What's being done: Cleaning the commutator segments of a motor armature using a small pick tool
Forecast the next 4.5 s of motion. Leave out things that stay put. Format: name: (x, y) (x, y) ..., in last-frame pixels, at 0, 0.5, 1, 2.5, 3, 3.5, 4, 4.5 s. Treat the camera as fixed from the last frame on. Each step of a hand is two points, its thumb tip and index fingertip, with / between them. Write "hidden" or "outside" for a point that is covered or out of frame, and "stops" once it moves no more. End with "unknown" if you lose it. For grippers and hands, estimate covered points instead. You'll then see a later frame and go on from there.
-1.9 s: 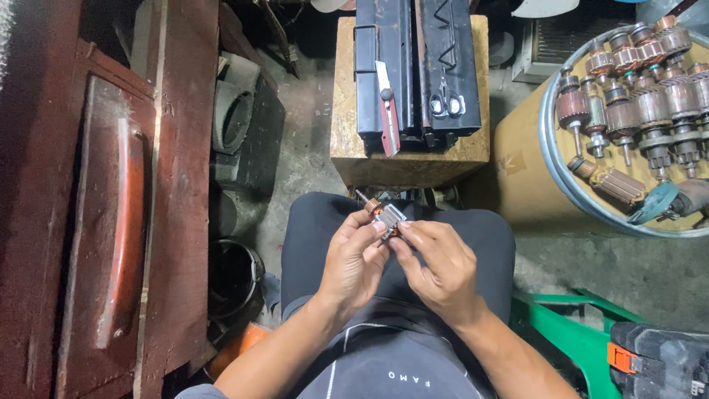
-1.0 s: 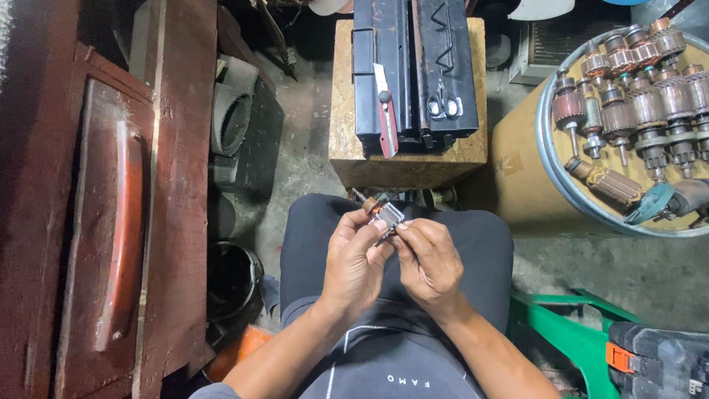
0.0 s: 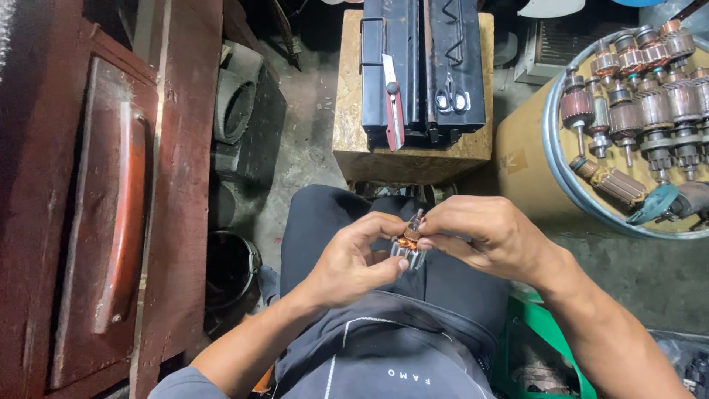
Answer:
small motor armature with copper windings: (409, 244) (404, 243) (394, 209) (399, 217) (399, 223) (401, 225) (403, 225) (406, 220)
left hand: (405, 262)/(409, 233) (403, 261)/(405, 232) (398, 223)/(405, 199) (400, 220)/(396, 206) (404, 224)/(398, 212) (407, 227)/(399, 213) (417, 239)/(408, 209) (407, 241)/(403, 204)
right hand: (423, 233)/(417, 240) (414, 236)/(427, 246) (406, 227)/(403, 219) (421, 237)/(413, 233) (415, 217)/(411, 216) (419, 217)/(414, 215) (417, 214)/(416, 214) (424, 209)/(427, 208)

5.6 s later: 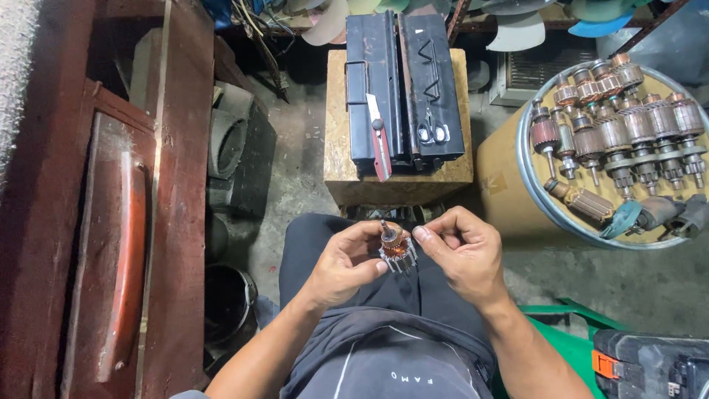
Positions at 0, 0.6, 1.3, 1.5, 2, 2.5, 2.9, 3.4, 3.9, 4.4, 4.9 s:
small motor armature with copper windings: (395, 247) (384, 229) (388, 225) (387, 227) (385, 235) (389, 240) (394, 241) (397, 247) (390, 246) (377, 223) (381, 225)
left hand: (392, 265)/(395, 232) (382, 247)/(391, 220) (384, 234)/(391, 219) (379, 232)/(387, 219) (392, 237)/(381, 227) (399, 247)/(388, 228) (399, 257)/(393, 227) (392, 265)/(392, 233) (386, 267)/(385, 227) (367, 236)/(380, 206) (374, 228)/(379, 213)
right hand: (420, 231)/(425, 233) (415, 241)/(415, 241) (412, 248)/(408, 246) (414, 248)/(408, 245) (411, 243)/(403, 243) (410, 231)/(407, 232) (412, 226)/(417, 226) (420, 228)/(427, 231) (417, 232)/(423, 233) (410, 238)/(404, 235) (406, 245)/(400, 241)

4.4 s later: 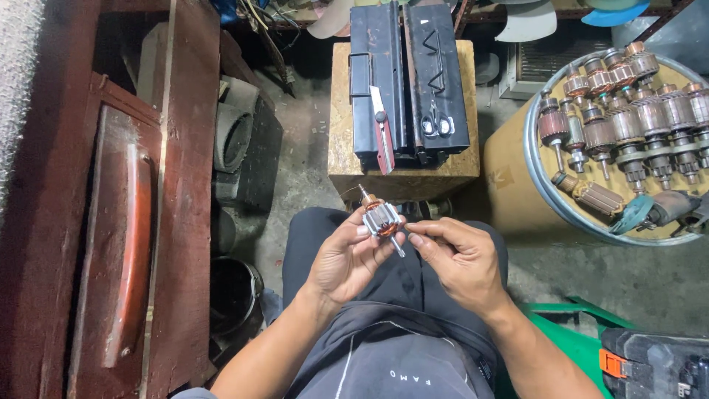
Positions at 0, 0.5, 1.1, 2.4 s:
small motor armature with copper windings: (380, 218) (384, 221) (385, 230) (397, 244)
left hand: (370, 231)/(383, 202) (376, 224)/(382, 209) (396, 234)/(384, 222) (393, 262)/(392, 229)
right hand: (413, 234)/(407, 230) (409, 240)/(402, 236) (408, 233)/(404, 231) (420, 227)/(426, 227)

